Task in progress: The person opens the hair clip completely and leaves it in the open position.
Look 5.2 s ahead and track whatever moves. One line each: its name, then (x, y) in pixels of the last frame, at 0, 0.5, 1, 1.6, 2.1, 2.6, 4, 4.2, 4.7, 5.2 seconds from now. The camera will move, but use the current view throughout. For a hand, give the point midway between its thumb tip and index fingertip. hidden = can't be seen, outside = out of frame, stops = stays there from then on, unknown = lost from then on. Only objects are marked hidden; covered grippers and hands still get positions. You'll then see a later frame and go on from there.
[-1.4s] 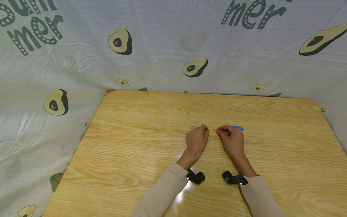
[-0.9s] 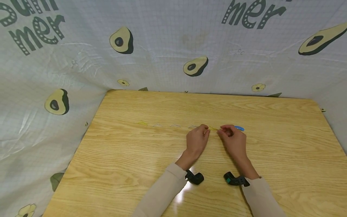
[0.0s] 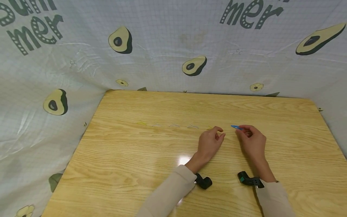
blue hair clip: (236, 127) (237, 127) (237, 128) (233, 132) (232, 133) (225, 138) (200, 155) (200, 157) stops
left hand: (222, 132) (226, 132) (229, 128) (228, 129) (226, 131) (219, 135) (194, 154) (193, 157) (193, 160) (192, 161)
right hand: (236, 128) (238, 128) (236, 131) (234, 133) (232, 134) (225, 139) (201, 156) (200, 158) stops

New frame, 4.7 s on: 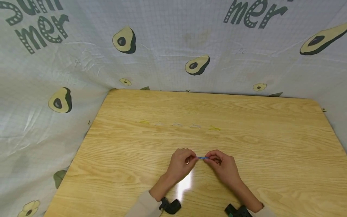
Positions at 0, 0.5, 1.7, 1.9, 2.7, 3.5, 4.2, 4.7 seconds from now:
blue hair clip: (202, 158) (203, 158) (202, 159) (202, 160) (203, 155) (218, 146) (230, 139) (234, 134)
left hand: (195, 159) (195, 160) (194, 161) (194, 161) (196, 158) (209, 146) (221, 139) (225, 135)
right hand: (203, 158) (203, 160) (203, 161) (203, 161) (204, 158) (219, 149) (229, 141) (234, 136)

